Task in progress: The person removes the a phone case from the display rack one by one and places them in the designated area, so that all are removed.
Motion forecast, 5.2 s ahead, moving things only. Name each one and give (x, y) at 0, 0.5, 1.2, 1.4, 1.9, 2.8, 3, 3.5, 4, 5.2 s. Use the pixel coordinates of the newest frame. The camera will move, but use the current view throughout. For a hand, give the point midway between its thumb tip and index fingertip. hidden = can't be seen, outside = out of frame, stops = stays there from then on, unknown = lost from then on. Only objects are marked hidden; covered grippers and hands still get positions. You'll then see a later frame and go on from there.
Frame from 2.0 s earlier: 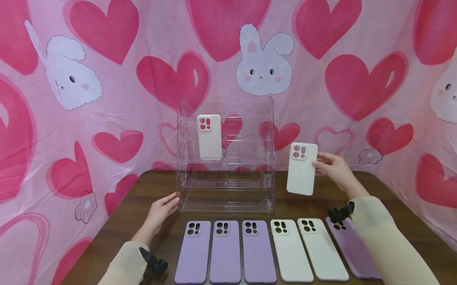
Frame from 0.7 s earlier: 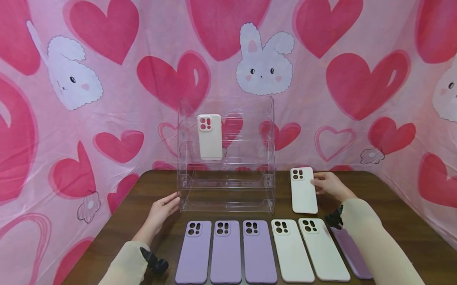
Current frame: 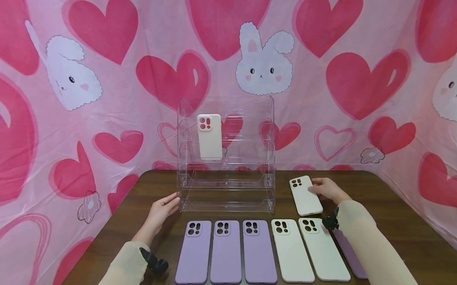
right hand: (312, 186) (313, 193) (313, 188) (312, 176) (299, 146) (258, 128) (249, 127) (232, 128) (223, 129) (214, 138)

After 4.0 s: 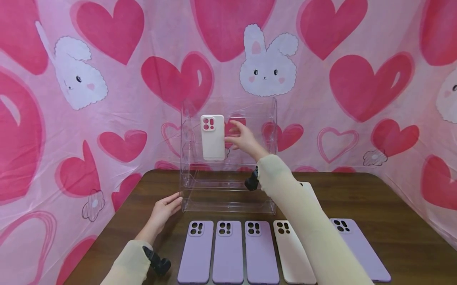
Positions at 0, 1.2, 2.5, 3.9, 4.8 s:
white phone case: (213, 138) (210, 140) (230, 135) (285, 142) (318, 158)
right hand: (226, 129) (218, 138) (239, 131) (298, 139) (332, 154)

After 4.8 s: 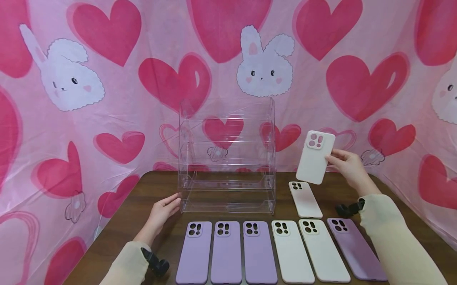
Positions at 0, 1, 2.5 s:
white phone case: (316, 158) (335, 186) (332, 198)
right hand: (329, 153) (347, 181) (342, 196)

